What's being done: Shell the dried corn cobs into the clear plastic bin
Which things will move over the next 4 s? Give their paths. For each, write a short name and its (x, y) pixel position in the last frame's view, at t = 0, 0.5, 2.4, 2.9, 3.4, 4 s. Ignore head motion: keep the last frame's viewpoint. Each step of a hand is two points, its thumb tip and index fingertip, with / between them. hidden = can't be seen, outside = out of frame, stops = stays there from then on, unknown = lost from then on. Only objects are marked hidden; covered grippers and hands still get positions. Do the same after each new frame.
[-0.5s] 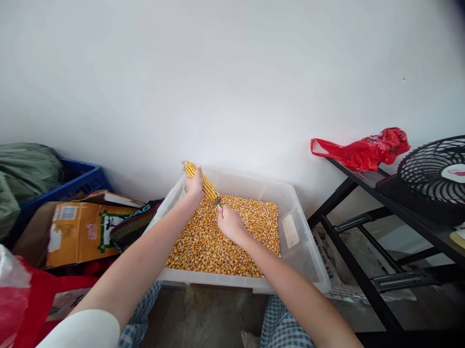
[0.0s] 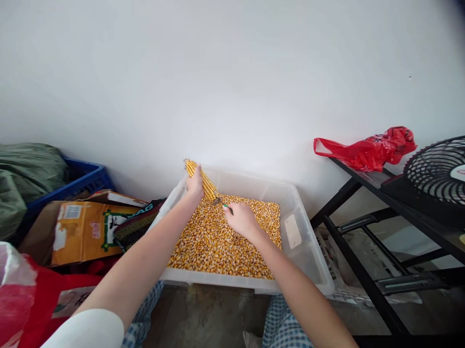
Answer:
dried yellow corn cob: (202, 181) (202, 181) (201, 181) (201, 181) (203, 180) (216, 175)
green-handled corn shelling tool: (224, 205) (224, 206) (219, 207) (220, 206) (224, 205) (235, 196)
left hand: (200, 166)/(202, 171) (200, 166)/(201, 171) (201, 167)/(201, 172) (201, 166)/(202, 171) (203, 164)/(205, 170) (220, 161)/(220, 166)
right hand: (225, 208)/(227, 216) (225, 208)/(228, 216) (221, 212)/(222, 217) (220, 210)/(220, 216) (226, 207)/(228, 215) (241, 188)/(236, 194)

